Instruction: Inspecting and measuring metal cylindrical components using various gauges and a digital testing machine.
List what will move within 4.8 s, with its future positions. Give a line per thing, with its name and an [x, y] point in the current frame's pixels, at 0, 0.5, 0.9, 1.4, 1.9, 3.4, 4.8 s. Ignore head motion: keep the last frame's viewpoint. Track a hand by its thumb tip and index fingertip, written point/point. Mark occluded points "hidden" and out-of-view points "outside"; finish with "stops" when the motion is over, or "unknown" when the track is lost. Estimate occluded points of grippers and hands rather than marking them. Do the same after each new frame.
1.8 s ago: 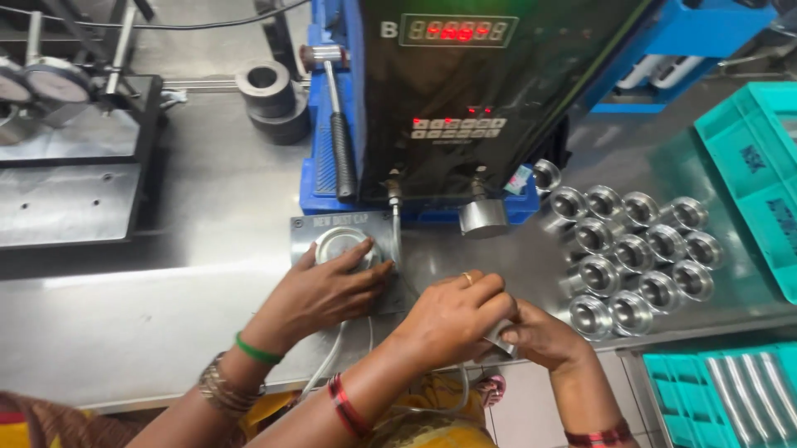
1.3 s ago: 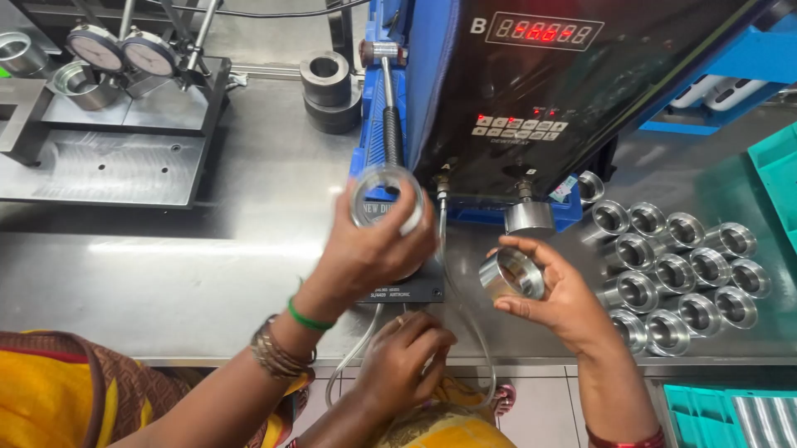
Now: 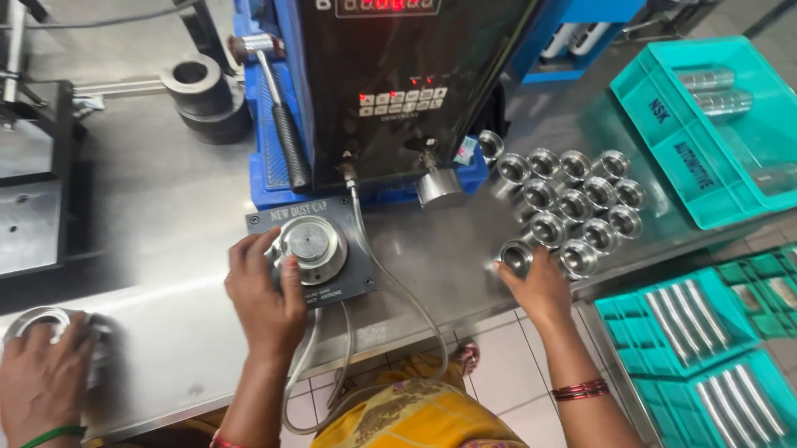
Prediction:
shiny steel ring cap: [308, 243] [300, 242] [305, 242] [305, 242] [305, 242] [220, 214] outside
shiny steel ring cap: [516, 258] [438, 214] [434, 214] [394, 221] [410, 214] [319, 240] [306, 242]
shiny steel ring cap: [545, 229] [545, 229] [545, 229] [545, 229] [545, 229] [545, 229] [438, 201]
left hand: [293, 260]/[274, 231] [314, 263]/[246, 225] [313, 273]/[231, 231] [301, 288]/[217, 246] [305, 282]/[221, 237] [277, 227]/[184, 179] [259, 277]/[239, 248]
right hand: [495, 266]/[536, 247] [414, 232]/[463, 207] [417, 225]/[460, 208] [395, 234]/[426, 200] [400, 237]/[422, 195] [307, 274]/[321, 197] [411, 228]/[462, 202]

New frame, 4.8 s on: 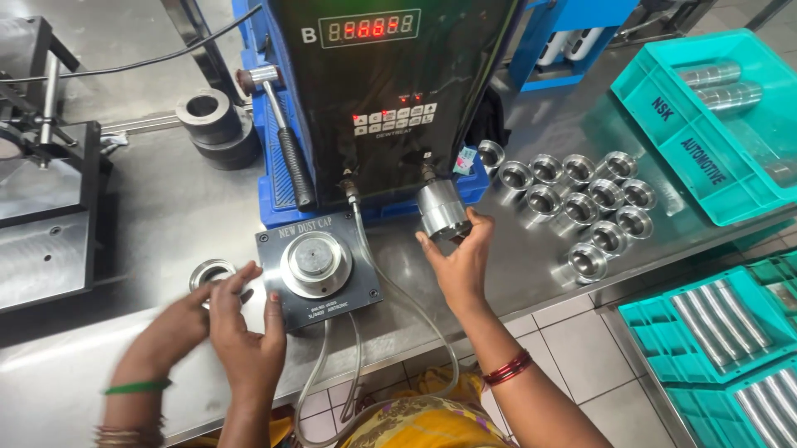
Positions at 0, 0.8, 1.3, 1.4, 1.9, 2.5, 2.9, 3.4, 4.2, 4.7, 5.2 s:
shiny steel ring cap: [315, 258] [298, 261] [298, 251] [292, 258] [172, 303] [212, 282] outside outside outside outside hidden
shiny steel ring cap: [443, 212] [434, 207] [445, 247] [431, 266] [302, 261] [323, 255] [323, 255] [323, 255] [323, 255] [323, 255] [314, 259]
shiny steel ring cap: [542, 200] [542, 200] [542, 200] [542, 200] [542, 200] [542, 229] [472, 230] [451, 205] [455, 207] [452, 206] [452, 279]
left hand: [272, 294]/[251, 266] [290, 288]/[274, 267] [338, 277]/[285, 227] [337, 276]/[286, 227] [245, 294]/[185, 271] [243, 291]/[214, 257] [280, 277]/[271, 253] [273, 287]/[274, 269] [279, 282]/[283, 270] [289, 276]/[283, 258] [341, 281]/[288, 228]
right hand: [419, 239]/[468, 211] [439, 217]/[461, 203] [442, 241]/[456, 231] [435, 262]/[443, 241] [295, 297]/[301, 231] [518, 246]/[548, 218] [452, 244]/[487, 215] [426, 225]/[476, 205] [448, 217]/[461, 208] [467, 208]/[468, 210] [450, 271]/[451, 254]

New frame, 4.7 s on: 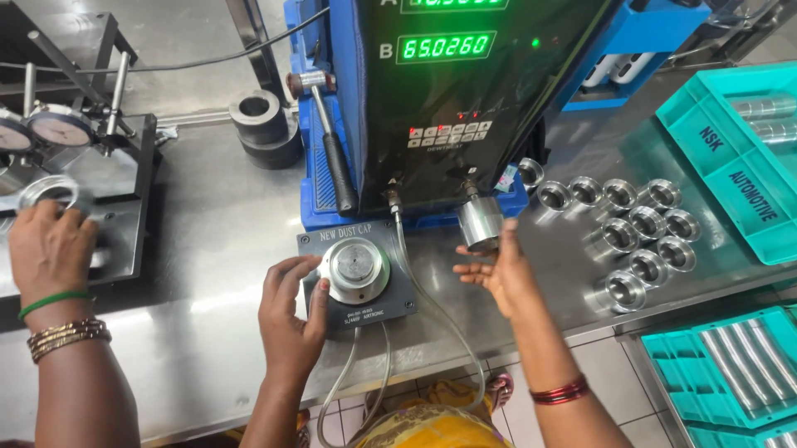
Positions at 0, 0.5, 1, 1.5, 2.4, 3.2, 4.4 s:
shiny steel ring cap: [355, 263] [349, 265] [242, 282] [247, 288] [135, 231] [135, 231] hidden
shiny steel ring cap: [481, 221] [478, 295] [346, 265] [355, 260] [355, 260] [355, 260] [277, 305]
shiny steel ring cap: [553, 195] [553, 195] [553, 195] [552, 200] [483, 219] [479, 222] [345, 265]
left hand: [323, 280]/[318, 262] [371, 289]/[325, 232] [284, 287]/[221, 250] [268, 302]/[253, 272] [310, 280]/[314, 263] [318, 276]/[315, 257] [299, 319]/[259, 282]
right hand: [499, 225]/[497, 226] [480, 287]/[479, 270] [331, 301]/[335, 233] [547, 219]/[563, 192] [456, 244]/[509, 225] [498, 223]/[482, 226] [387, 304]/[401, 241]

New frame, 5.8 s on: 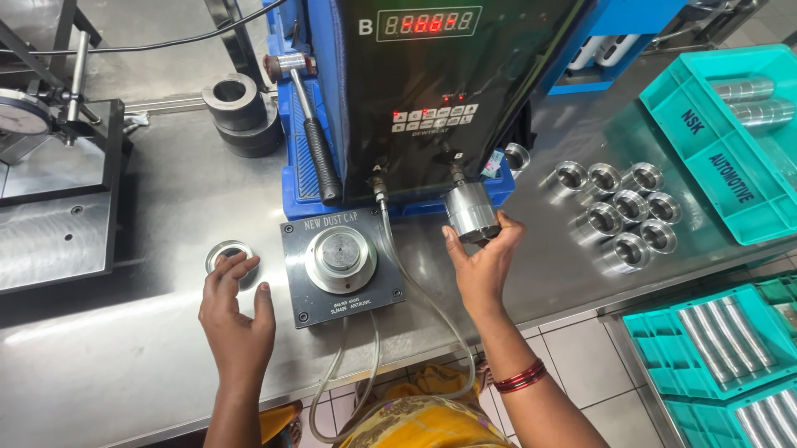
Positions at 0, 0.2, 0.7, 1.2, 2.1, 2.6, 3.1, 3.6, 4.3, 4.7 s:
shiny steel ring cap: [340, 251] [340, 251] [340, 251] [340, 251] [340, 251] [340, 251] [326, 265] [330, 250] [237, 308] [204, 276]
shiny steel ring cap: [471, 212] [472, 211] [471, 207] [466, 208] [461, 215] [464, 213] [468, 213] [435, 266] [330, 254] [330, 254]
shiny steel ring cap: [604, 218] [604, 218] [604, 218] [604, 218] [604, 218] [604, 218] [604, 218] [604, 218] [604, 218] [587, 221]
left hand: [261, 287]/[257, 263] [260, 287]/[258, 266] [264, 287]/[266, 269] [399, 276]/[391, 235] [457, 251]/[442, 189] [316, 273]/[311, 247] [331, 288]/[297, 245] [351, 274]/[307, 212] [273, 318]/[211, 285] [233, 292]/[191, 266]
right hand: [443, 230]/[496, 213] [446, 227]/[496, 212] [447, 225]/[478, 221] [494, 216]/[485, 198] [515, 201]/[491, 193] [472, 224]/[489, 207] [479, 214]/[476, 210] [429, 280]/[430, 249] [509, 240]/[531, 215] [585, 231]/[611, 214]

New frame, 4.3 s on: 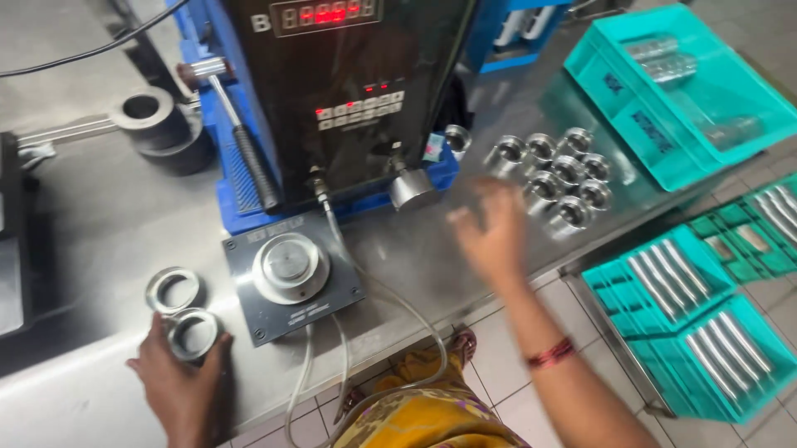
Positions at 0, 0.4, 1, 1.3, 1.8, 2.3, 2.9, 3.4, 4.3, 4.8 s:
shiny steel ring cap: [194, 333] [152, 306] stops
shiny steel ring cap: [288, 261] [288, 261] [288, 261] [288, 261] [288, 261] [288, 261] [281, 255] [174, 292] [99, 331] [99, 331]
shiny steel ring cap: [545, 187] [534, 187] [424, 256] [420, 251] [409, 201] [398, 203] [416, 217] [273, 267] stops
shiny steel ring cap: [570, 212] [566, 209] [474, 254] [470, 255] [470, 255] [470, 255] [470, 255] [470, 255] [436, 238] [410, 198]
shiny steel ring cap: [593, 194] [596, 193] [464, 225] stops
shiny steel ring cap: [565, 171] [561, 172] [436, 211] stops
left hand: [231, 337]/[155, 315] [179, 318]/[124, 300] [183, 303]/[142, 275] [184, 312]/[157, 286] [161, 337]/[149, 316] [198, 315]/[177, 295] [292, 296]/[235, 236] [212, 308]/[108, 274] [208, 286]/[159, 253] [203, 302]/[182, 277]
right hand: [456, 218]/[473, 190] [533, 198]/[555, 178] [417, 299]/[434, 253] [407, 273]/[423, 227] [388, 231]/[436, 203] [404, 218]/[416, 203] [408, 223]/[421, 208] [264, 307]/[266, 227] [418, 255]/[445, 228] [388, 222]/[438, 200]

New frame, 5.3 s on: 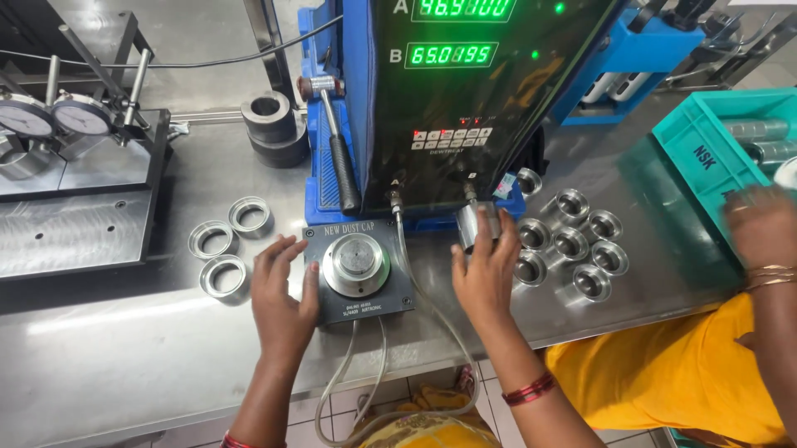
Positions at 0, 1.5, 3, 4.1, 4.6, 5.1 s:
shiny steel ring cap: [355, 258] [251, 316] [189, 312] stops
shiny steel ring cap: [478, 227] [357, 255] [361, 259] [361, 251] stops
shiny steel ring cap: [528, 268] [528, 268] [480, 225] [486, 223] [494, 219] [487, 218]
left hand: [312, 263]/[304, 243] [279, 324]/[222, 293] [330, 262]/[319, 239] [363, 264]/[334, 226] [342, 267]/[326, 240] [345, 278]/[325, 253]
right hand: [449, 239]/[502, 205] [380, 282]/[395, 228] [488, 238]/[515, 221] [512, 228]/[496, 230] [497, 227]/[504, 217] [492, 225]/[496, 216]

